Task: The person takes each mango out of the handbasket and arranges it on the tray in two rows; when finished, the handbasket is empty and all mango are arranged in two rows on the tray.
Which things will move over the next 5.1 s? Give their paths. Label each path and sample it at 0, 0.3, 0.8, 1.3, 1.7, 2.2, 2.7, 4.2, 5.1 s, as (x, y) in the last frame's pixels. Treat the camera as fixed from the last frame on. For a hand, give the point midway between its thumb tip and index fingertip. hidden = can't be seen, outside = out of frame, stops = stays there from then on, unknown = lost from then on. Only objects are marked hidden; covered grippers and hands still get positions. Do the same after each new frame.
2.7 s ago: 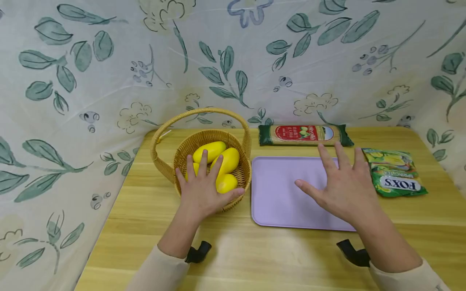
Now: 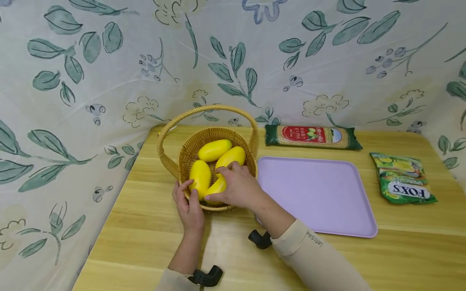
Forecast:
yellow mango: (219, 188) (219, 188) (218, 189) (218, 187) (212, 176) (218, 169) (234, 170) (281, 166) (269, 164)
right hand: (214, 185) (215, 189) (218, 193) (218, 187) (220, 177) (226, 171) (240, 173) (288, 156) (277, 159)

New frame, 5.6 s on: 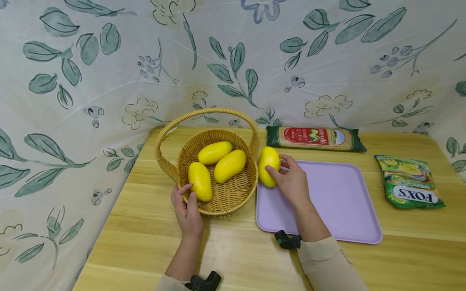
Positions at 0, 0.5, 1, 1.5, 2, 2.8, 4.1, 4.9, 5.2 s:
yellow mango: (199, 181) (199, 181) (199, 181) (199, 181) (199, 181) (198, 179) (198, 179) (219, 171) (235, 178)
right hand: (277, 162) (279, 161) (275, 159) (230, 190) (205, 175) (198, 170) (198, 173) (220, 165) (235, 174)

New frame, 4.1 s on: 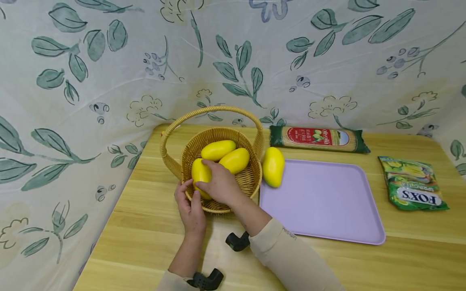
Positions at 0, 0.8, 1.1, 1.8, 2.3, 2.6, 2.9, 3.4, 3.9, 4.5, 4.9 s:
yellow mango: (202, 177) (224, 169) (240, 177) (289, 192) (321, 176) (327, 173) stops
right hand: (202, 171) (225, 163) (240, 172) (285, 186) (322, 169) (329, 166) (329, 166) (330, 165) (331, 165) (327, 153) (265, 178)

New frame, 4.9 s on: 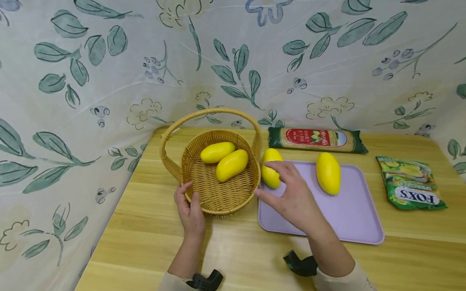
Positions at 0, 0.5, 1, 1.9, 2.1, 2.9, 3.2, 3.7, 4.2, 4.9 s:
yellow mango: (232, 166) (232, 166) (229, 165) (226, 167) (226, 167) (222, 163) (224, 178) (250, 199) (272, 193) (270, 208)
right hand: (263, 178) (229, 168) (229, 159) (224, 164) (224, 165) (223, 159) (222, 176) (245, 200) (270, 192) (266, 205)

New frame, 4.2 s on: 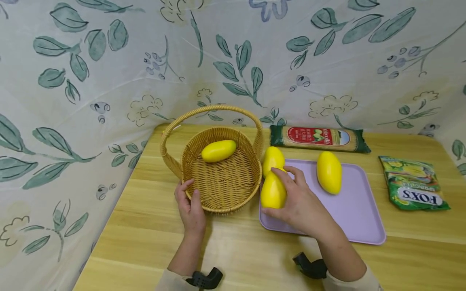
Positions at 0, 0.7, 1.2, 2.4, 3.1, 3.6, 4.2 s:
yellow mango: (274, 192) (271, 207) (270, 207) (273, 196) stops
right hand: (271, 191) (267, 203) (267, 204) (230, 204) (203, 163) (211, 151) (215, 150)

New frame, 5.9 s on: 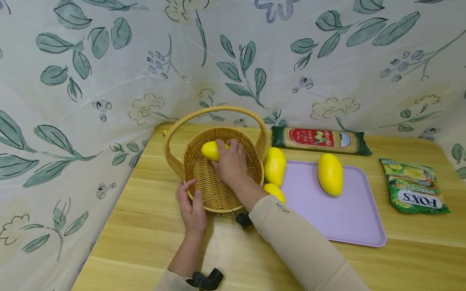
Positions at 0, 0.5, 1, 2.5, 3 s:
yellow mango: (214, 151) (210, 156) (218, 160) (299, 200) (321, 213)
right hand: (217, 151) (212, 156) (218, 154) (295, 184) (314, 198)

